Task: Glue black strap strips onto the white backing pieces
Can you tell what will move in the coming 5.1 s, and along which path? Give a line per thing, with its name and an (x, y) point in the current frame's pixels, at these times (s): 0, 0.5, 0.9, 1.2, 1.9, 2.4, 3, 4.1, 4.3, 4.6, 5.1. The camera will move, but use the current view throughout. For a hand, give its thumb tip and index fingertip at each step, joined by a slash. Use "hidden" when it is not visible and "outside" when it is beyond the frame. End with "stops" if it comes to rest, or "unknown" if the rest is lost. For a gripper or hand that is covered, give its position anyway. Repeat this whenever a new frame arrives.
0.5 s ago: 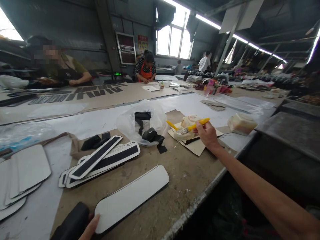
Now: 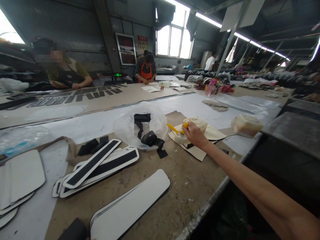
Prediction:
yellow-handled glue brush: (185, 126) (201, 131) (135, 213) (123, 221) (162, 190) outside (132, 225) outside (140, 220) outside outside
white backing piece: (131, 206) (134, 209) (137, 207) (136, 209) (132, 214) (133, 213) (131, 213) (129, 214) (127, 216) (129, 211) (129, 211)
right hand: (183, 129)/(183, 129) (203, 128)/(203, 131) (137, 209)/(138, 199) (120, 220)/(127, 207) (164, 192)/(162, 186) outside (135, 228)/(134, 220) outside (145, 230)/(143, 220) unknown

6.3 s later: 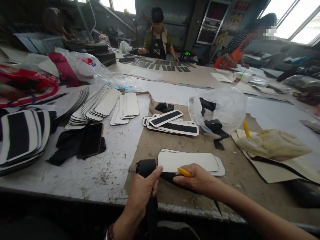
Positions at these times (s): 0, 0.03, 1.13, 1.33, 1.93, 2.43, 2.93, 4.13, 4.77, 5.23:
yellow-handled glue brush: (184, 172) (185, 169) (178, 154) (178, 154) (217, 157) (211, 154) (209, 155) (228, 173) (226, 175) (215, 156)
bunch of black strap strips: (146, 169) (145, 167) (146, 155) (148, 154) (151, 153) (154, 151) (153, 151) (131, 170) (126, 167) (125, 158)
white backing piece: (188, 162) (188, 162) (187, 161) (188, 161) (185, 164) (184, 165) (182, 165) (180, 170) (177, 169) (171, 161)
black strap strip: (169, 177) (171, 177) (182, 163) (182, 164) (185, 163) (183, 164) (181, 165) (178, 169) (177, 168) (171, 161)
left hand: (161, 165)/(157, 181) (161, 163)/(155, 182) (163, 158)/(160, 164) (164, 158)/(158, 170) (166, 160)/(156, 175) (168, 161)/(158, 175) (167, 159)/(156, 174) (146, 166)/(146, 164) (142, 167)/(143, 171) (142, 157)/(140, 162)
right hand: (175, 180)/(186, 183) (175, 176)/(187, 179) (177, 158)/(178, 164) (176, 158)/(177, 164) (215, 160)/(216, 163) (210, 158)/(213, 158) (209, 158)/(212, 158) (211, 166)/(219, 176) (211, 164)/(216, 173) (200, 150)/(204, 162)

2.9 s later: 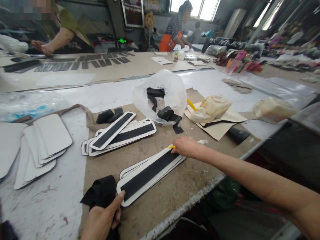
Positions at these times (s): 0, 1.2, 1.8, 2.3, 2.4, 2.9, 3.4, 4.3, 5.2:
yellow-handled glue brush: (172, 147) (185, 168) (182, 176) (168, 159) (164, 152) (169, 122) (162, 176) (190, 154) (151, 188)
bunch of black strap strips: (101, 193) outside outside outside outside (22, 230) (84, 221) (89, 221) (84, 230)
white backing piece: (150, 177) (138, 200) (132, 205) (124, 196) (123, 189) (104, 173) stops
black strap strip: (150, 175) (138, 198) (132, 203) (125, 194) (124, 188) (105, 172) stops
white backing piece: hidden (143, 200) (143, 200) (143, 200) (143, 200) (143, 200) (145, 190) stops
left hand: (125, 189)/(118, 218) outside/(87, 229) outside (68, 233)/(78, 231) (62, 229)/(73, 221) (60, 194)/(75, 203) (125, 198)/(125, 219) (123, 209)/(130, 229) (120, 216)/(128, 232)
right hand: (172, 152)/(176, 148) (168, 172)/(181, 173) (164, 175)/(176, 174) (150, 164)/(162, 169) (149, 159)/(162, 164) (158, 123)/(162, 126) (159, 166)/(157, 171) (182, 152)/(184, 154) (144, 186)/(151, 185)

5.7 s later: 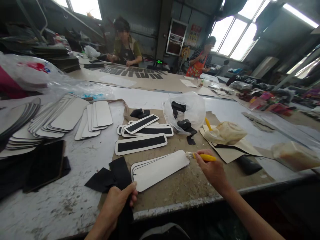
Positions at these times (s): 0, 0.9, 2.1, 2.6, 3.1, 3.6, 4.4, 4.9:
yellow-handled glue brush: (202, 157) hidden hidden hidden (157, 200) (148, 166) (146, 164) (145, 166)
bunch of black strap strips: (115, 176) hidden hidden hidden hidden (107, 180) (111, 178) (112, 176)
black strap strip: hidden hidden hidden hidden (143, 202) (156, 176) stops

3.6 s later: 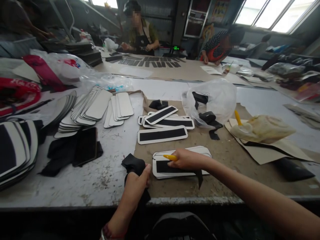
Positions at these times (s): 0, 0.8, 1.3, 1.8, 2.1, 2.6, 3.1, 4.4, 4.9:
yellow-handled glue brush: (170, 157) (168, 155) (166, 156) (165, 157) (165, 157) (165, 157) (165, 157) (205, 160) (205, 160)
bunch of black strap strips: (134, 165) (137, 163) (137, 162) (138, 162) (139, 161) (140, 162) (141, 162) (141, 162) (144, 164)
white backing piece: (182, 165) (182, 165) (183, 166) (183, 166) (184, 166) (184, 166) (184, 166) (179, 170) (178, 171)
left hand: (151, 164)/(151, 169) (155, 164)/(153, 170) (158, 163)/(154, 177) (157, 163)/(154, 181) (158, 164)/(155, 179) (159, 164)/(154, 180) (159, 164)/(154, 181) (160, 165)/(153, 186) (162, 169)/(154, 178)
right hand: (170, 166)/(177, 170) (168, 163)/(173, 166) (167, 164)/(171, 164) (167, 165)/(170, 163) (167, 165)/(170, 163) (167, 165)/(170, 163) (167, 166)/(170, 164) (203, 163)/(206, 162) (204, 163)/(207, 161)

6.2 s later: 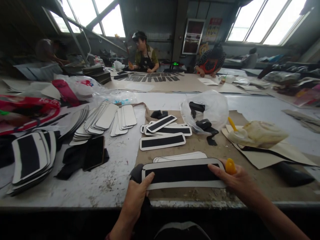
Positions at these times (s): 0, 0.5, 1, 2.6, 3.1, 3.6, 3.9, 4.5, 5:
yellow-handled glue brush: (230, 168) (229, 168) (222, 161) (289, 142) (257, 124) (259, 127) (271, 137) (180, 163) (190, 159)
bunch of black strap strips: (137, 175) (139, 174) (138, 168) hidden hidden (144, 164) (139, 166) (136, 169) (135, 168)
white backing piece: (183, 173) (183, 175) (176, 171) (162, 144) stops
black strap strip: (183, 173) (183, 174) (176, 170) (162, 144) stops
white backing piece: (181, 158) (181, 158) (181, 158) hidden hidden (184, 161) (182, 162) (177, 164) (175, 165)
right hand: (209, 166)/(208, 168) (212, 163)/(210, 166) (210, 156)/(211, 169) (286, 132)/(283, 139) (252, 123)/(252, 125) (249, 126)/(252, 128) (272, 129)/(274, 127) (178, 159)/(180, 161) (187, 156)/(188, 158)

